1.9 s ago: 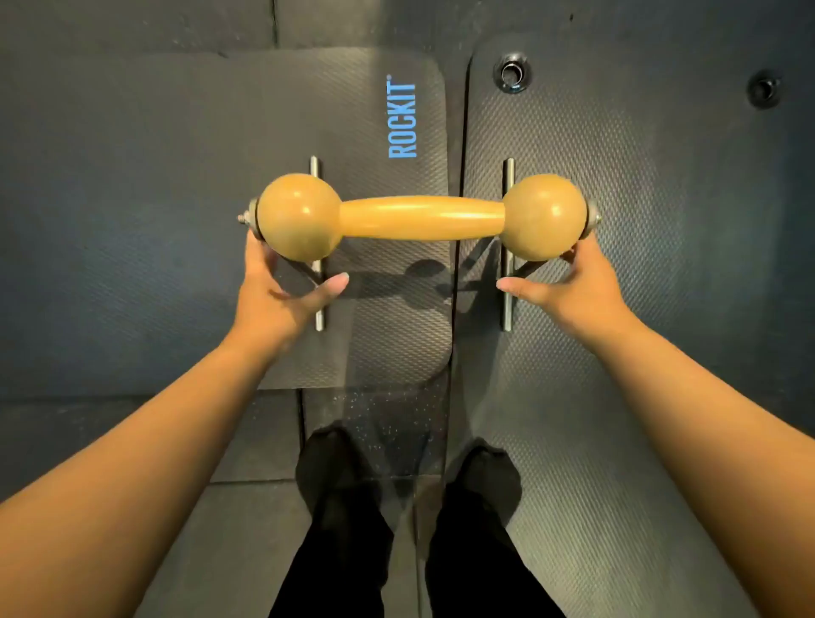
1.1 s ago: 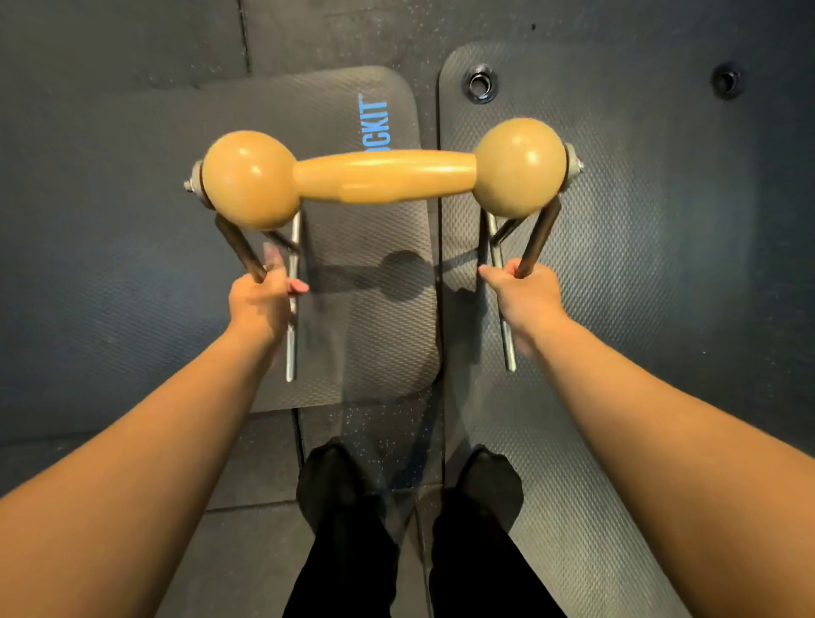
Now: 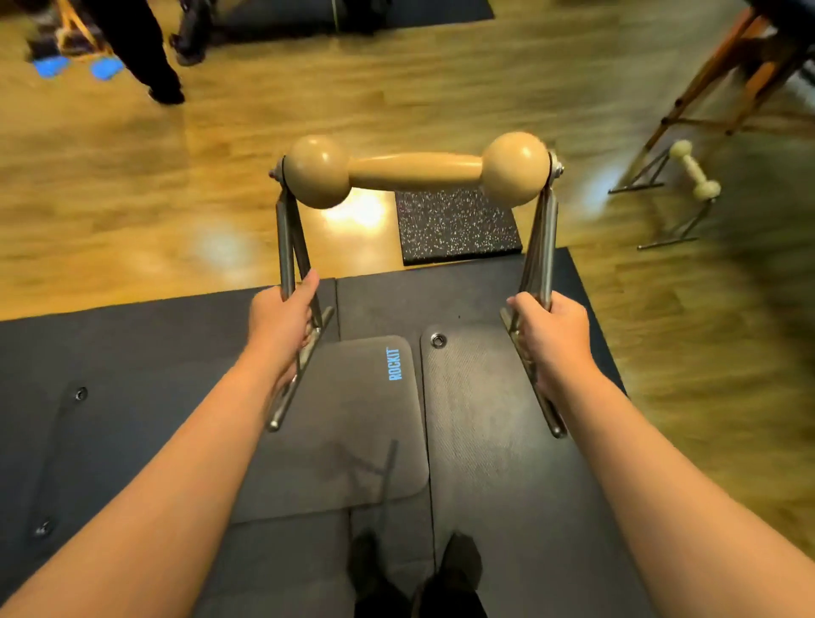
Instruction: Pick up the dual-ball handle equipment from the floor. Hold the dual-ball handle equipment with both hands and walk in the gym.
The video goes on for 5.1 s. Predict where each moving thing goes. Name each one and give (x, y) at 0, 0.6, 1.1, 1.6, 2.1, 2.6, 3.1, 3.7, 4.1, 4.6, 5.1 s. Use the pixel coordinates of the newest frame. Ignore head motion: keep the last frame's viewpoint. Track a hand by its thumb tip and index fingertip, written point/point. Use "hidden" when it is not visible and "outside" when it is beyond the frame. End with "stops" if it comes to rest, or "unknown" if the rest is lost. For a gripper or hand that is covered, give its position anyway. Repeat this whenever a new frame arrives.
wooden dual-ball handle on metal legs: (415, 171) hidden hidden hidden hidden hidden hidden hidden outside outside outside

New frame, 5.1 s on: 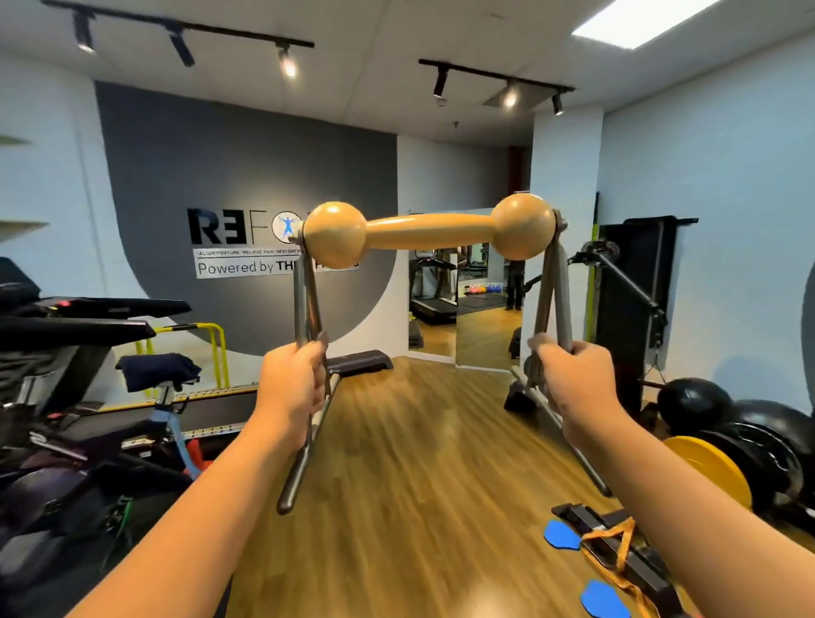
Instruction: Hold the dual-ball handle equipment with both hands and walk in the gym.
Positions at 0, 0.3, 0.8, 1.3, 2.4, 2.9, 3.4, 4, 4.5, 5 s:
wooden dual-ball handle on metal legs: (429, 231) (419, 237) (401, 238) (404, 239) (389, 247) (383, 247) (364, 248) (354, 248) (345, 254) (338, 261)
left hand: (323, 341)/(310, 364) (341, 312)/(332, 329) (350, 284)/(341, 295) (369, 274)/(366, 282) (366, 269)/(365, 275) (364, 267)/(364, 271) (346, 265)/(347, 269) (341, 263)/(342, 266) (333, 267)/(334, 270) (327, 273)/(328, 275)
right hand: (533, 337)/(536, 357) (490, 313)/(494, 330) (447, 291)/(452, 301) (438, 276)/(441, 282) (411, 271)/(413, 274) (402, 266)/(402, 269) (381, 265)/(382, 268) (370, 263)/(371, 266) (360, 267)/(360, 270) (352, 273)/(353, 274)

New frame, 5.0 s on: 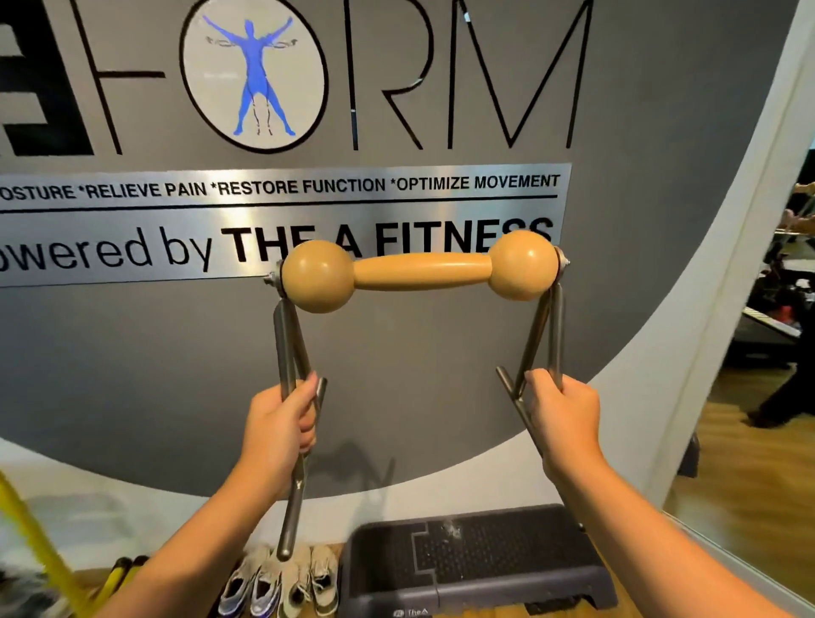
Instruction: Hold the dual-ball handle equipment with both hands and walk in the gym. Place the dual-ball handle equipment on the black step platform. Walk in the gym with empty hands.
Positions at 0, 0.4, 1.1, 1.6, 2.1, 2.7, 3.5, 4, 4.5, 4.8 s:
wooden dual-ball handle on metal legs: (422, 271) (435, 286) (422, 403) (414, 491) (416, 503) (420, 500) (424, 507) (422, 487) stops
left hand: (315, 378)/(305, 408) (359, 362)/(357, 385) (379, 445)/(379, 464) (376, 521)/(381, 537) (378, 530)/(384, 546) (381, 527)/(388, 541) (392, 538)/(391, 550) (394, 531)/(394, 528) (373, 438)/(375, 438) (348, 372)/(348, 374)
right hand: (532, 376)/(541, 402) (502, 359)/(508, 371) (474, 449)/(477, 462) (458, 525)/(459, 538) (455, 530)/(458, 545) (458, 528)/(459, 541) (457, 539)/(461, 541) (415, 530)/(410, 526) (397, 435)/(390, 423) (375, 369)/(366, 358)

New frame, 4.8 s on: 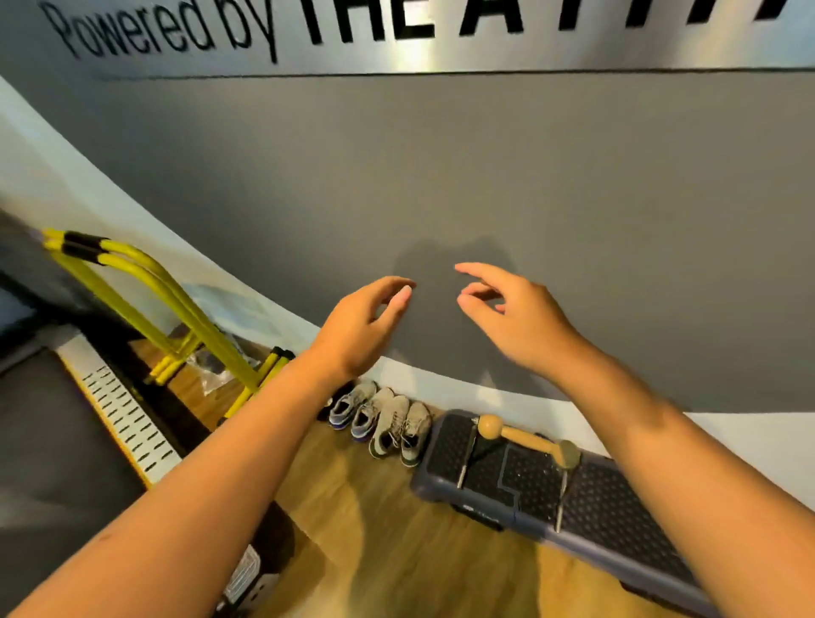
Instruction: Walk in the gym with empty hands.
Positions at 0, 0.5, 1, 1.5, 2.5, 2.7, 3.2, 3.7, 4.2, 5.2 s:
left hand: (409, 291)/(418, 289) outside/(49, 165) outside unknown
right hand: (464, 297)/(456, 267) (131, 180)/(126, 116) outside unknown

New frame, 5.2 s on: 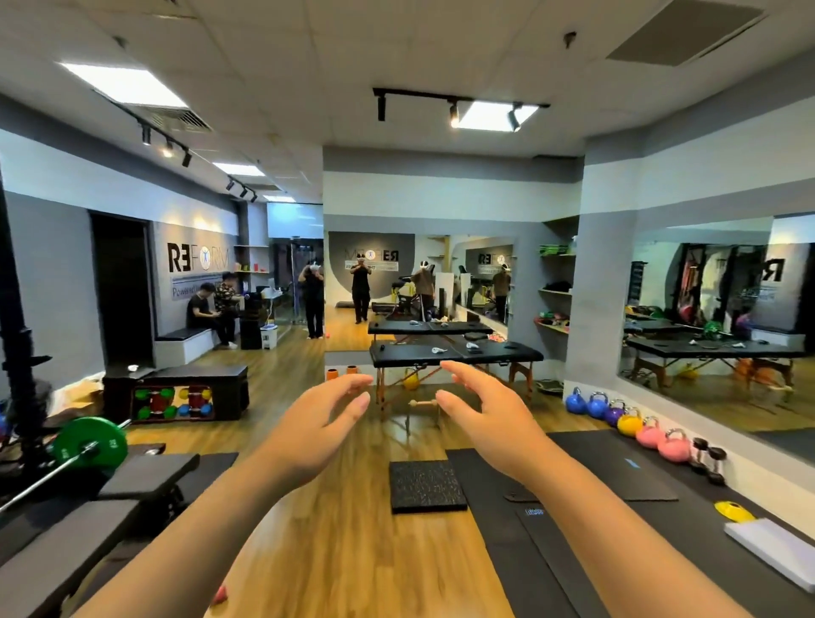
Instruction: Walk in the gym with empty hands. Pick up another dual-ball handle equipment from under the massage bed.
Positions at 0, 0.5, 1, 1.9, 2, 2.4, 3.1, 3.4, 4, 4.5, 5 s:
left hand: (366, 395)/(374, 376) (390, 355)/(393, 348) (403, 329)/(403, 323) (409, 313)/(410, 310) (409, 311)/(409, 309) (403, 308)/(403, 306) (405, 324)/(406, 322) (408, 335)/(409, 334) (409, 355)/(410, 354) (416, 367)/(416, 366) (423, 393)/(413, 391)
right hand: (441, 387)/(442, 354) (436, 354)/(437, 337) (432, 324)/(432, 313) (424, 311)/(425, 305) (425, 309)/(425, 304) (420, 308)/(421, 304) (419, 323)/(421, 322) (420, 335)/(421, 334) (421, 350)/(424, 350) (426, 364)/(428, 365) (435, 392)/(440, 392)

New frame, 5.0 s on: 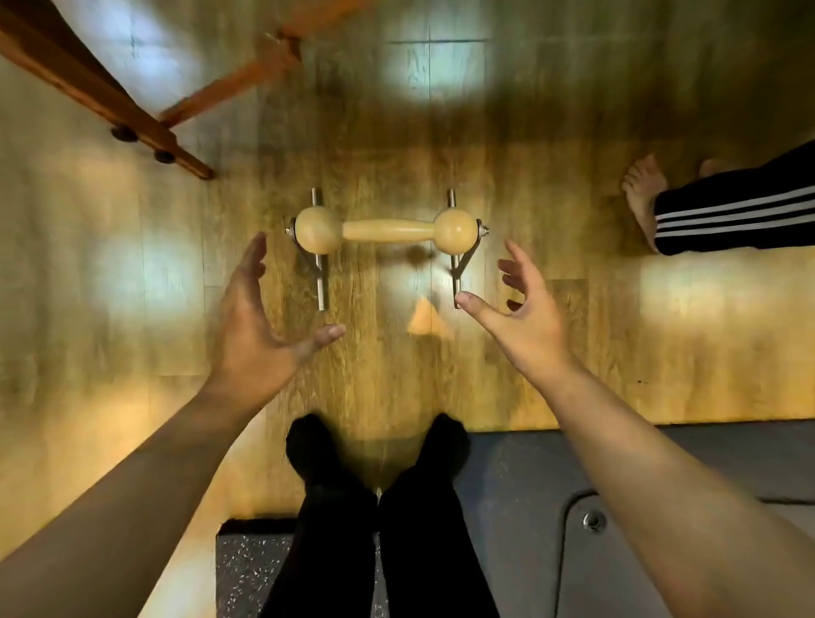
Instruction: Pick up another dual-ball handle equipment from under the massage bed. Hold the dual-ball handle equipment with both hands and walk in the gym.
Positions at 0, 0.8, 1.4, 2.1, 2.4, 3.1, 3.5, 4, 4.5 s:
pale wooden dual-ball handle on metal legs: (387, 231) (391, 211) (399, 233) (96, 196) hidden hidden hidden hidden hidden
left hand: (341, 328)/(263, 240) (335, 264)/(321, 259) (318, 304)/(329, 307) (7, 389)/(34, 429) unknown
right hand: (457, 299)/(505, 240) (439, 276)/(450, 269) (459, 306)/(466, 308) (355, 298)/(367, 292) outside unknown

